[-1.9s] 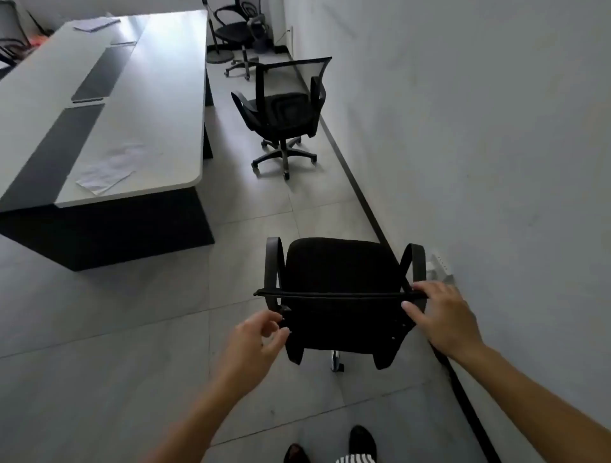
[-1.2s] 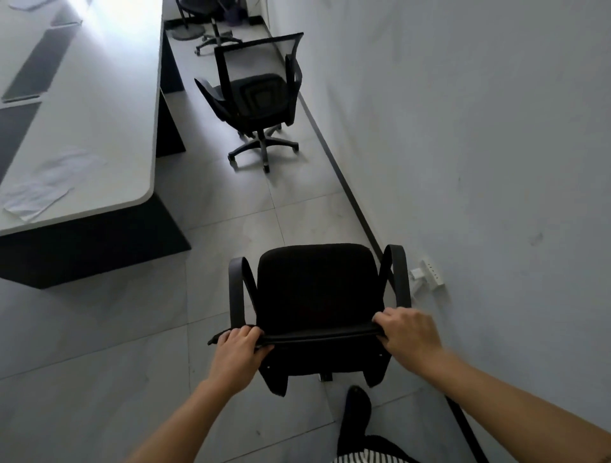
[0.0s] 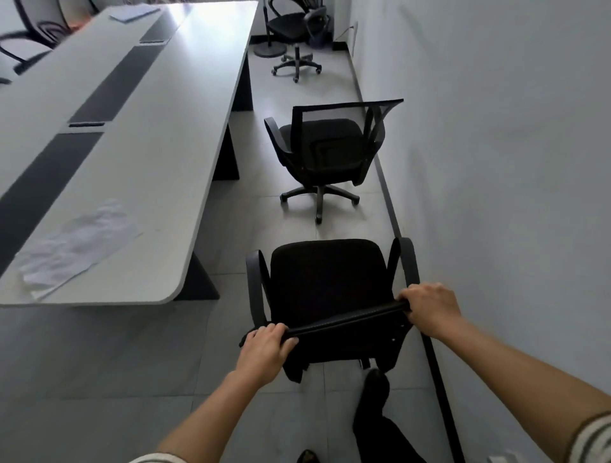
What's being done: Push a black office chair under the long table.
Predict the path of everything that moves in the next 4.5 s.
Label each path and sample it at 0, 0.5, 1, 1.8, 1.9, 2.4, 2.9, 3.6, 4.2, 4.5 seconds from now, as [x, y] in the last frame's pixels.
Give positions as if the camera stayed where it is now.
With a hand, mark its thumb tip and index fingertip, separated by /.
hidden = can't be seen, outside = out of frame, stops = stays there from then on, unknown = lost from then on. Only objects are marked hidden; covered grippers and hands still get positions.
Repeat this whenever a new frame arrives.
black mesh office chair: [329, 301] [323, 241] [297, 215] [262, 186] [258, 181] [249, 183] [256, 179] [234, 164] stops
black mesh office chair: [327, 150] [327, 150] [327, 150] [327, 150] [327, 150] [327, 150] [327, 150] [324, 140] [326, 113] [314, 98]
left hand: [296, 334]/[290, 331] [319, 252]/[315, 257] [283, 208]/[280, 212] [249, 151]/[245, 158] [247, 144]/[244, 152] [230, 143]/[226, 148] [246, 104]/[246, 106] [291, 77]/[287, 83] [308, 65]/[304, 76] [307, 56]/[306, 64]
right hand: [403, 302]/[397, 298] [388, 201]/[384, 203] [348, 161]/[344, 166] [293, 111]/[288, 117] [285, 103]/[282, 110] [266, 97]/[265, 102] [282, 89]/[277, 85] [336, 105]/[337, 104] [359, 77]/[355, 78] [357, 62]/[353, 61]

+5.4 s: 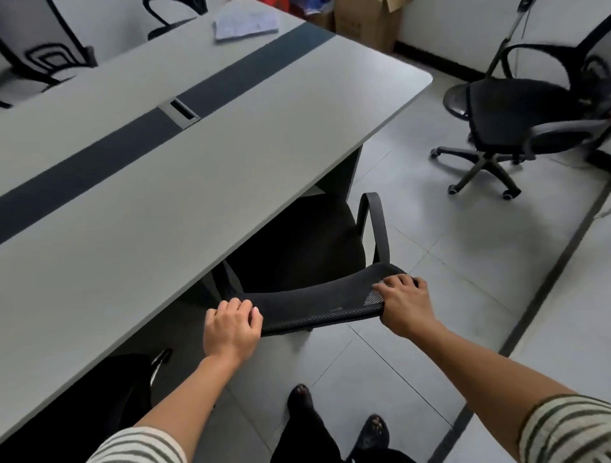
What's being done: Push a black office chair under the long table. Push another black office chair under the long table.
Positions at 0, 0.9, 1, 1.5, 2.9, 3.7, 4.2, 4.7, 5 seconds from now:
black mesh office chair: [301, 267] [306, 246] [305, 244] stops
black mesh office chair: [530, 113] [530, 113] [530, 113] [530, 113] [530, 113] [528, 117] [514, 117] [475, 113] [466, 111]
left hand: [254, 310]/[247, 323] [257, 250]/[253, 266] [256, 250]/[256, 262] [447, 233]/[444, 233] outside outside outside outside/[605, 24] outside/[574, 34]
right hand: [383, 307]/[373, 284] [368, 235]/[358, 219] [369, 233]/[360, 219] [537, 258]/[533, 255] outside outside outside outside outside

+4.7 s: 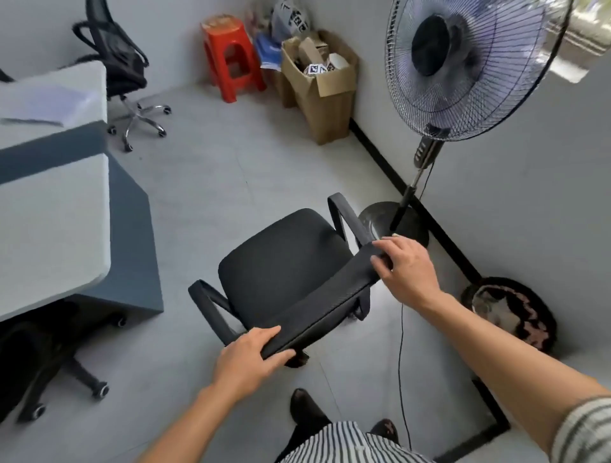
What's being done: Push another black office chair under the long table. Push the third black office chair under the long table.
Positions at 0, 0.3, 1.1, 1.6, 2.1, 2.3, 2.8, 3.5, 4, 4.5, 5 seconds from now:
black mesh office chair: [296, 282] [289, 272] [248, 210] [213, 195] [186, 188] [175, 187] [166, 185] [167, 199] stops
left hand: [296, 350]/[282, 323] [250, 328]/[236, 316] [235, 183]/[219, 203] [203, 138]/[194, 161] [161, 122]/[153, 145] [153, 120]/[143, 143] [145, 109]/[137, 132] [153, 39]/[155, 41] [164, 10]/[165, 11] outside outside
right hand: [374, 258]/[374, 248] [342, 251]/[352, 270] [279, 126]/[290, 140] [230, 91]/[240, 101] [182, 77]/[194, 88] [174, 77]/[184, 87] [159, 70]/[169, 81] [213, 28]/[211, 30] [216, 3]/[214, 3] outside outside

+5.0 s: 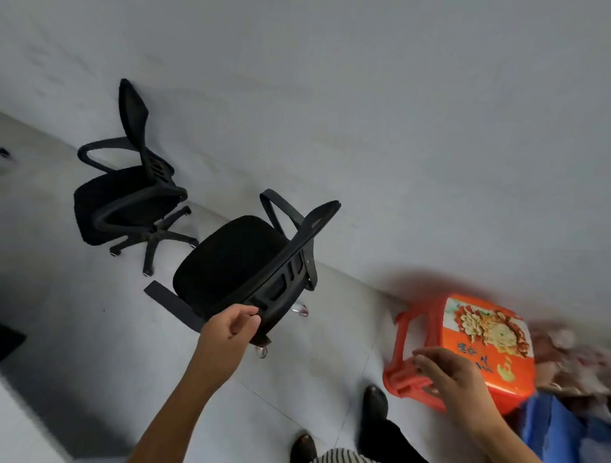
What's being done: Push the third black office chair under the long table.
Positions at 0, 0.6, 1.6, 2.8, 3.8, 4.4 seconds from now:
black mesh office chair with chrome base: [248, 272] [251, 273] [206, 261] [83, 317] [45, 327] [29, 321]
left hand: [258, 317]/[262, 312] [245, 275]/[246, 287] [198, 241]/[204, 252] [55, 252]/[69, 258] outside outside
right hand: [417, 363]/[410, 363] [337, 209]/[331, 207] [234, 178]/[243, 186] [68, 195]/[82, 200] outside [71, 189]/[75, 193]

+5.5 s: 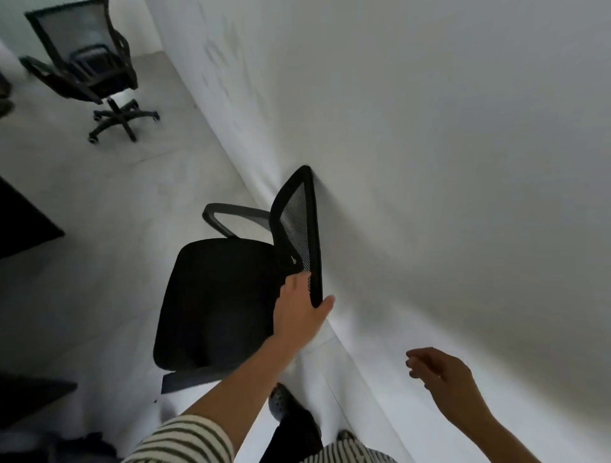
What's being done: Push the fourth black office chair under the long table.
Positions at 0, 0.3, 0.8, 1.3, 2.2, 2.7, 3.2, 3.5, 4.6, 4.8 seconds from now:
black mesh office chair: [239, 291] [239, 292] [245, 304] [240, 302] [136, 284] [76, 260] [34, 242] [28, 236] outside outside
left hand: [333, 295]/[310, 273] [319, 296]/[302, 270] [259, 362]/[258, 320] [256, 333]/[247, 341] [81, 299]/[89, 321] [7, 256]/[22, 277] outside outside outside [13, 101]/[14, 97]
right hand: [410, 365]/[405, 362] [378, 321]/[372, 318] [293, 245]/[295, 244] [283, 257]/[288, 261] [143, 224]/[165, 230] [67, 197]/[88, 201] [7, 178]/[32, 182] outside/[9, 173] [75, 101]/[72, 100] [102, 86]/[98, 86]

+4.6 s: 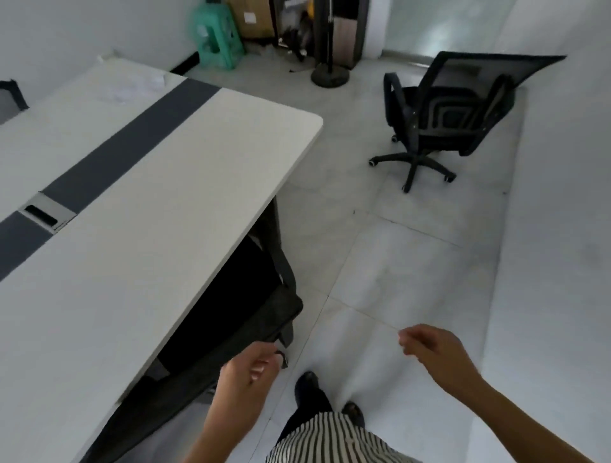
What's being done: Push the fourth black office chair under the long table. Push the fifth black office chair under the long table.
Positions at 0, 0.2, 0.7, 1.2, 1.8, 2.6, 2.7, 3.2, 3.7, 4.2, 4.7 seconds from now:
black mesh office chair: [444, 113] [444, 113] [444, 113] [444, 113] [444, 113] [430, 103] [428, 98] [407, 84] [378, 74] [353, 66] [323, 71]
left hand: [278, 361]/[284, 356] [325, 312]/[330, 308] [381, 176]/[387, 174] [454, 104]/[465, 95] [479, 32]/[479, 34] [467, 36]/[462, 47] [470, 29]/[466, 41] [463, 16]/[462, 25] outside/[434, 6] outside outside
right hand: [401, 340]/[399, 344] [463, 334]/[458, 333] [507, 228]/[503, 225] [559, 162]/[555, 160] [556, 37]/[553, 38] [518, 29]/[518, 39] [514, 23]/[516, 33] [484, 2]/[484, 11] outside outside outside

